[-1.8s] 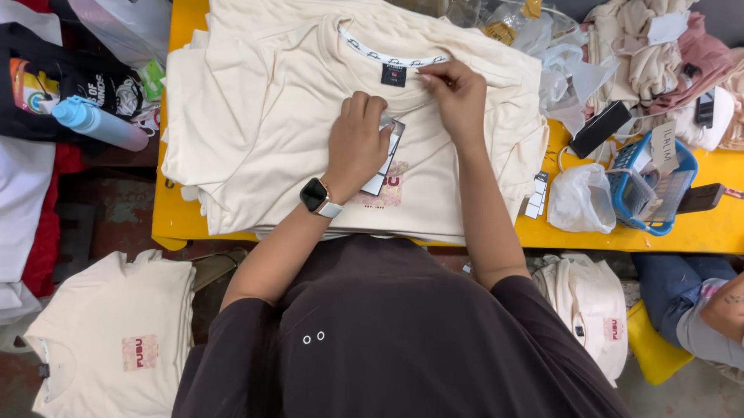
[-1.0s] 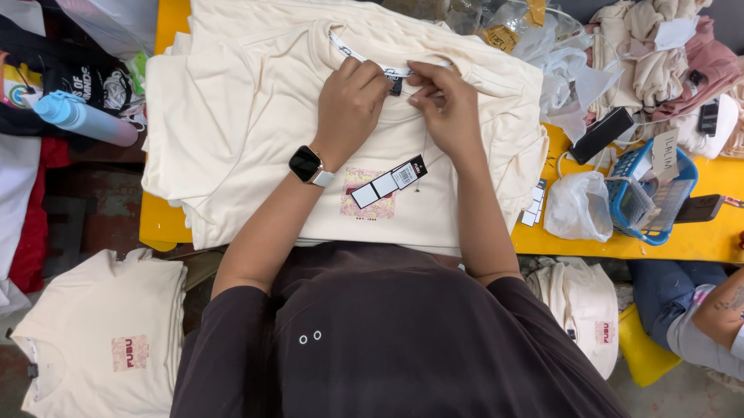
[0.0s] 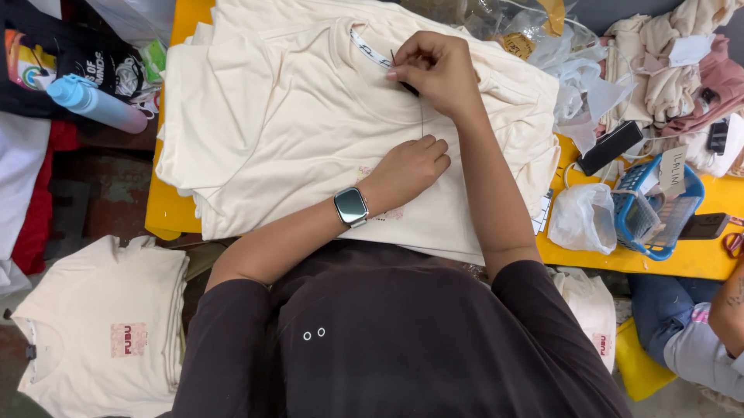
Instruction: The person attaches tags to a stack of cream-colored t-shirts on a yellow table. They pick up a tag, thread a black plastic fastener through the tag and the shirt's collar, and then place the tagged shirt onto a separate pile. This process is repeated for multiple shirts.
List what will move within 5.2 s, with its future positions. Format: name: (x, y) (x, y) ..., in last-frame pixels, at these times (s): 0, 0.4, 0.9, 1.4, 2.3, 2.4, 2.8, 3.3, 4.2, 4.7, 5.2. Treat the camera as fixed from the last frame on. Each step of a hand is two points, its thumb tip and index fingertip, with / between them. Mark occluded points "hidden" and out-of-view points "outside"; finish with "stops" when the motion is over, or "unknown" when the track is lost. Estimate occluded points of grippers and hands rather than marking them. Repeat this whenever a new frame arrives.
cream FUBU t-shirt: (355, 142) (355, 142) (355, 142) (355, 142) (355, 142) (355, 142) (355, 142) (360, 149) outside outside (91, 325)
black and white hang tags: (409, 174) (399, 186) (390, 146) (400, 148) (401, 152) (402, 151) (405, 145) (412, 145) hidden hidden hidden
black plastic fastener: (420, 110) (418, 92) (384, 92) (385, 94) (384, 102) (384, 102) (380, 105) (388, 105) hidden hidden hidden
left hand: (431, 162)/(433, 168) (432, 140)/(427, 142) (374, 90)/(377, 92) (376, 101)/(373, 96) (379, 102)/(379, 99) (379, 103)/(381, 100) (379, 104)/(380, 105) (225, 228)/(204, 236) outside outside outside
right hand: (387, 73)/(397, 63) (400, 61)/(397, 56) (407, 79)/(393, 84) (409, 83)/(394, 84) (397, 85)/(387, 90) (391, 86)/(387, 89) (385, 95)/(384, 92) (496, 253)/(504, 264) (266, 278)/(286, 286) outside (210, 264)/(217, 248)

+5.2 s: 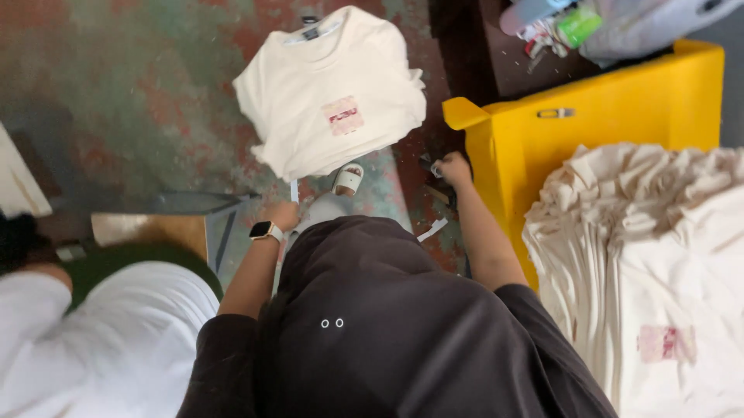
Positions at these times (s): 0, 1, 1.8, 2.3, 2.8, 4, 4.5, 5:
small barcode tag: hidden hidden (586, 407) (579, 405) outside outside outside (527, 369)
long black tag with white squares: hidden (598, 410) (598, 410) (591, 410) (573, 417) outside outside (513, 359)
left hand: (300, 214)/(297, 211) (548, 400)/(543, 392) (582, 403)/(581, 398) (579, 405)/(580, 400) outside/(594, 416) outside outside (529, 367)/(529, 366)
right hand: (434, 161)/(446, 158) (595, 398)/(597, 401) outside/(609, 414) (614, 415)/(615, 417) outside outside outside (640, 370)/(641, 363)

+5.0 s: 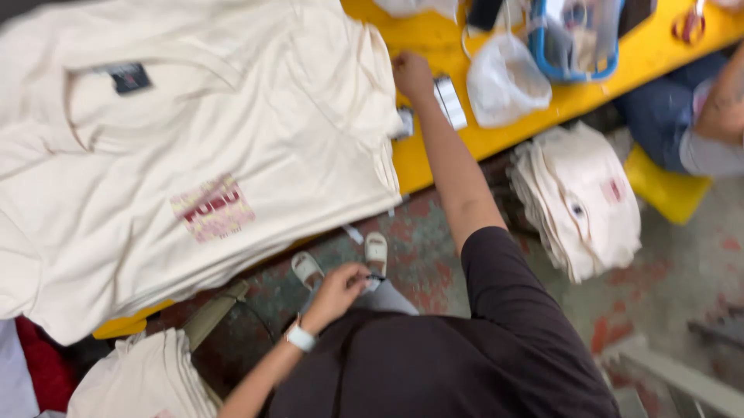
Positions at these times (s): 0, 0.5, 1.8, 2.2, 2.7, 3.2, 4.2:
small barcode tag: (373, 279) (387, 248) (390, 243) (353, 255) hidden hidden (230, 169)
long black tag with white squares: (371, 283) (384, 255) (396, 269) (359, 279) hidden hidden (213, 188)
black plastic fastener: hidden hidden (411, 261) (361, 264) (283, 253) (205, 183) (196, 128)
left hand: (370, 278)/(371, 274) (382, 248)/(379, 240) (388, 255)/(375, 257) (354, 270)/(348, 277) (279, 262)/(288, 266) (206, 222)/(212, 228) (135, 106)/(130, 112)
right hand: (400, 64)/(394, 60) (396, 43)/(398, 47) (414, 252)/(412, 255) (368, 256)/(365, 261) (287, 245)/(284, 246) (203, 161)/(209, 161) (170, 101)/(146, 80)

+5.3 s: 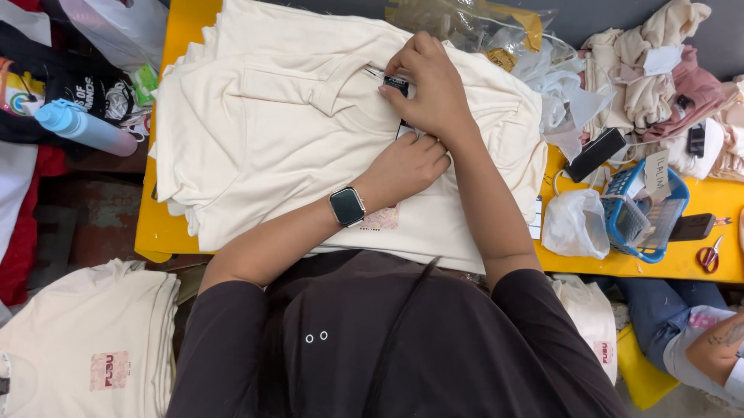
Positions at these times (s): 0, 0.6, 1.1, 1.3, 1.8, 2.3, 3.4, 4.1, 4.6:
cream FUBU t-shirt: (349, 145) (349, 145) (349, 145) (349, 145) (349, 145) (349, 145) (343, 247) outside outside
long black tag with white squares: (406, 130) (392, 155) (389, 153) (389, 154) (391, 155) (397, 161) hidden hidden hidden
black plastic fastener: (378, 74) (374, 74) (371, 78) (371, 81) (373, 95) (373, 103) hidden hidden hidden
left hand: (434, 160)/(434, 165) (369, 87)/(367, 86) (369, 88)/(364, 84) (372, 90)/(364, 89) (370, 91)/(363, 95) (307, 103)/(329, 70) unknown
right hand: (383, 90)/(392, 76) (382, 69)/(381, 69) (387, 74)/(382, 78) (389, 77)/(381, 81) (386, 83)/(374, 89) (440, 132)/(444, 113) (606, 292)/(603, 284) (21, 309)/(22, 308) (108, 272)/(109, 277)

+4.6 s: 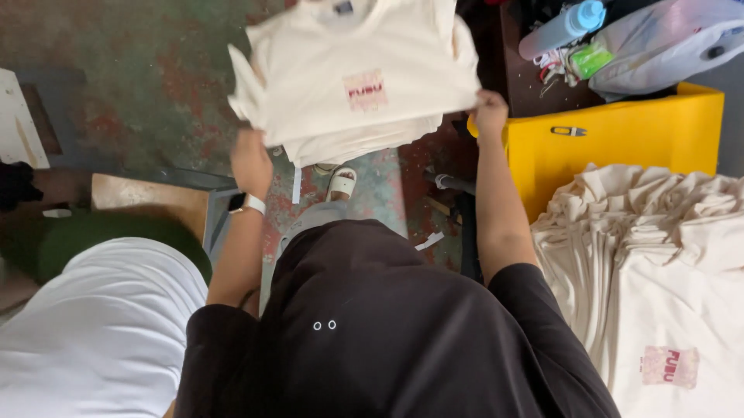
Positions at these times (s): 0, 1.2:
cream FUBU t-shirt: (358, 70) (518, 248)
left hand: (258, 144)/(262, 141) (512, 406)/(507, 400)
right hand: (484, 96)/(480, 98) outside

